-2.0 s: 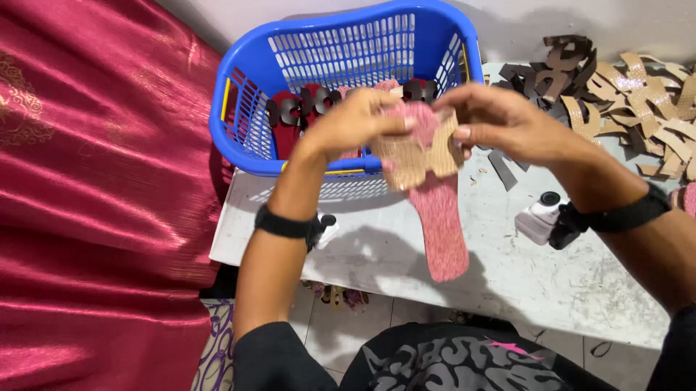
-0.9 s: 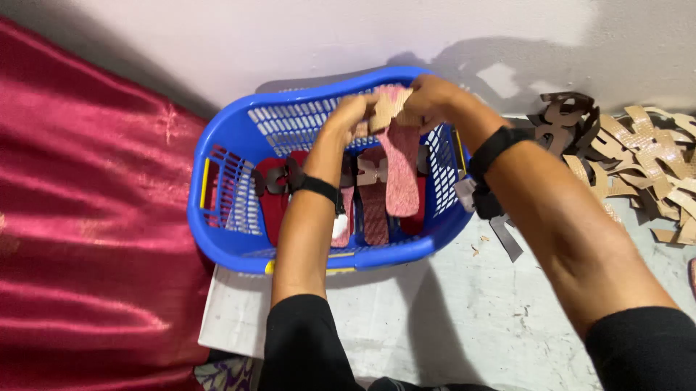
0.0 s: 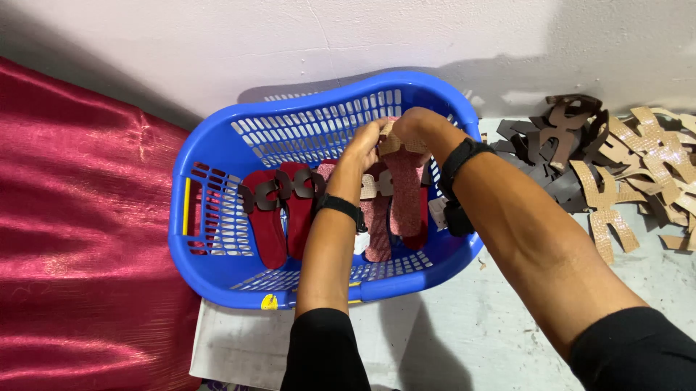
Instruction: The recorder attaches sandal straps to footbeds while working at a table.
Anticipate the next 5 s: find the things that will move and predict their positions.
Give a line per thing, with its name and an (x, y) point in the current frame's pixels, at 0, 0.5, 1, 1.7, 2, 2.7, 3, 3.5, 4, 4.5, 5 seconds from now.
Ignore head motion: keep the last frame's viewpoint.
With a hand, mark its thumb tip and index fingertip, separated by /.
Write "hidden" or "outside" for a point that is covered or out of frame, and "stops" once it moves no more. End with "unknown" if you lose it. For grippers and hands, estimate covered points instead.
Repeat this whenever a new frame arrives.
pink sandal with tan strap: (403, 179) (418, 183) (416, 186) (430, 187) stops
left hand: (384, 119)/(397, 124) (390, 140)/(393, 146) (392, 150)/(391, 157) (370, 125)/(374, 127) (413, 136)/(415, 132) (544, 324)/(541, 318) (595, 312)/(594, 309) (653, 296)/(650, 294) outside/(693, 319) outside/(694, 335) (684, 333)/(682, 328)
right hand: (399, 128)/(408, 135) (400, 149)/(411, 153) (400, 155)/(415, 154) (395, 119)/(405, 111) (476, 115)/(473, 102) outside outside outside outside outside outside

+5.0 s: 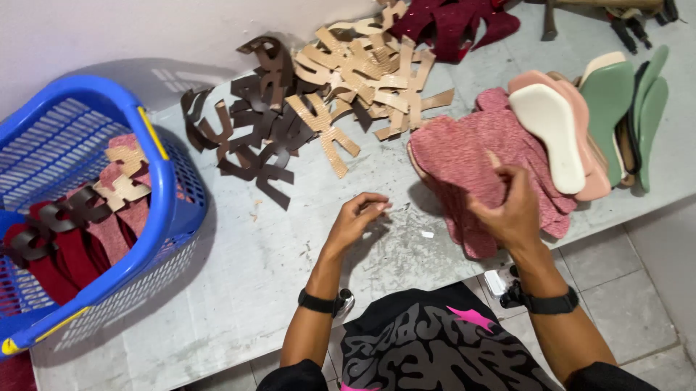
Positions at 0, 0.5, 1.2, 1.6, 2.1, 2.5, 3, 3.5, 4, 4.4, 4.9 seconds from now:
pink speckled footbed: (465, 172) (266, 230) (241, 251) (236, 250) (251, 241) (258, 244) (260, 248) (265, 239) (259, 249) (257, 257) (241, 273)
tan textured H-shaped strap: hidden hidden hidden hidden hidden hidden (335, 108) (330, 112) (336, 122) (315, 131) (292, 148)
tan textured H-shaped strap: hidden hidden hidden hidden hidden (333, 51) (369, 66) (376, 68) stops
left hand: (378, 205)/(384, 201) (285, 215)/(287, 206) (248, 227)/(249, 215) (247, 233)/(250, 220) (251, 228)/(257, 221) (260, 226)/(265, 217) (266, 230)/(272, 223) (265, 225)/(268, 218) (265, 232)/(270, 225) (266, 233)/(271, 224) (267, 239)/(271, 228)
right hand: (474, 194)/(505, 168) (304, 254)/(309, 217) (307, 175)/(307, 169) (325, 106)/(330, 101) (347, 75)/(357, 55) (343, 66)/(348, 61) (374, 84)/(373, 81) (350, 105)/(348, 91) (369, 114)/(362, 96) (351, 132)/(340, 136) (306, 142)/(303, 136)

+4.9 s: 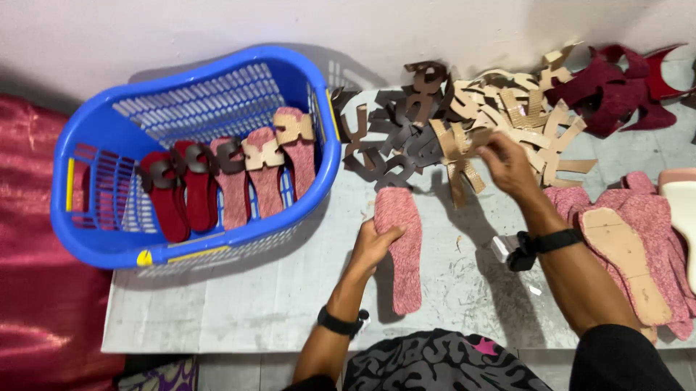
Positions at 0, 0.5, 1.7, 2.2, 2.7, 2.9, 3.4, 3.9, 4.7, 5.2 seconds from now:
pink speckled footbed: (402, 248) (418, 268) (408, 274) (416, 279) (432, 286) (431, 277) (467, 266) (487, 272) (517, 247) (512, 247)
tan textured H-shaped strap: (459, 152) (441, 240) (422, 243) (424, 244) (431, 253) (451, 244) (479, 229) (493, 234) (523, 211) (520, 210)
left hand: (401, 228)/(401, 219) (428, 249)/(418, 216) (412, 244)/(413, 237) (416, 264)/(414, 242) (427, 259)/(425, 246) (430, 258)/(427, 241) (448, 244)/(446, 230) (468, 256)/(465, 235) (454, 226)/(443, 216) (486, 219)/(476, 208)
right hand: (475, 151)/(473, 145) (428, 224)/(425, 211) (438, 252)/(446, 234) (439, 252)/(438, 236) (431, 260)/(432, 240) (452, 245)/(441, 232) (486, 238)/(488, 229) (502, 241)/(509, 228) (526, 215)/(522, 206) (514, 217)/(509, 207)

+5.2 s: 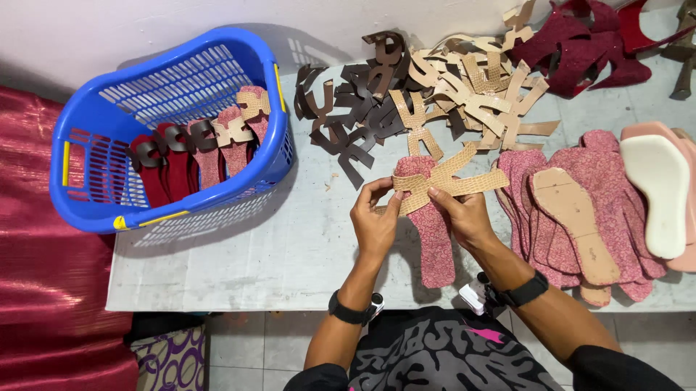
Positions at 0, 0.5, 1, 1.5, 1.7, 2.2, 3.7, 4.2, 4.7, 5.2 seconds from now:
pink speckled footbed: (428, 219) (437, 217) (443, 220) (439, 226) (435, 226) (424, 219) (333, 217) (323, 234) (323, 244) (322, 244)
tan textured H-shaped strap: (438, 184) (443, 179) (446, 181) (446, 184) (442, 184) (429, 186) (330, 227) (322, 233) (329, 233) (333, 232)
left hand: (401, 193)/(392, 182) (412, 190)/(400, 174) (417, 190)/(413, 173) (416, 191)/(416, 178) (413, 190)/(409, 178) (399, 191)/(398, 182) (322, 211)/(315, 204) (306, 217)/(301, 208) (315, 218)/(314, 208) (319, 219)/(322, 208)
right hand: (435, 191)/(433, 182) (442, 187)/(440, 179) (444, 189)/(442, 179) (442, 194)/(439, 188) (440, 194)/(439, 191) (435, 197)/(433, 190) (350, 197)/(343, 183) (339, 202)/(330, 199) (331, 214)/(333, 215) (330, 222)/(330, 218)

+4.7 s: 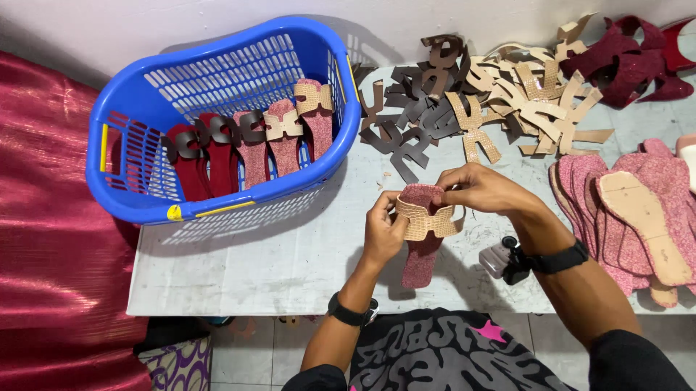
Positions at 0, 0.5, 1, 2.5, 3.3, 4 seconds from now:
pink speckled footbed: (422, 234) (416, 235) (417, 247) (457, 248) (520, 230) (536, 238)
tan textured H-shaped strap: (428, 223) (428, 223) (430, 225) (479, 231) (542, 213) (556, 218)
left hand: (409, 208)/(408, 198) (408, 210)/(411, 199) (411, 210)/(416, 201) (465, 211)/(462, 204) (506, 191)/(506, 179) (534, 225)/(530, 204)
right hand: (436, 201)/(433, 203) (432, 210)/(428, 207) (431, 212)/(424, 199) (484, 220)/(475, 207) (551, 205)/(540, 196) (568, 208)/(557, 200)

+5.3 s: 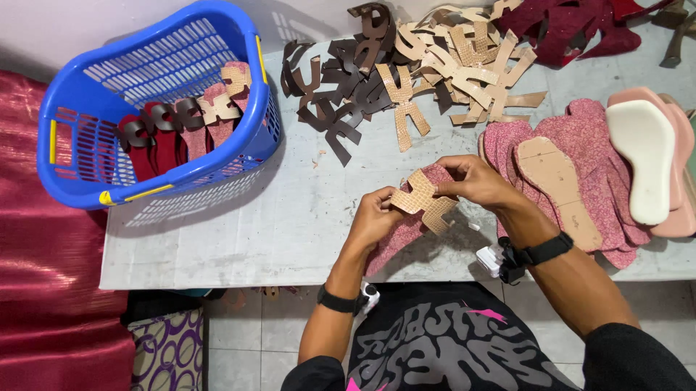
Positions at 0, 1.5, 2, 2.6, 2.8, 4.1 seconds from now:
pink speckled footbed: (407, 222) (382, 233) (355, 233) (332, 210) (326, 209) (336, 216)
tan textured H-shaped strap: (425, 201) (381, 213) (345, 213) (310, 190) (303, 189) (315, 197)
left hand: (410, 209)/(414, 197) (361, 181)/(371, 185) (340, 195)/(351, 194) (302, 179)/(312, 173) (295, 179)/(305, 171) (304, 188)/(315, 180)
right hand: (434, 190)/(429, 181) (378, 197)/(363, 182) (348, 177)/(358, 160) (326, 194)/(326, 165) (315, 190)/(315, 166) (331, 188)/(331, 184)

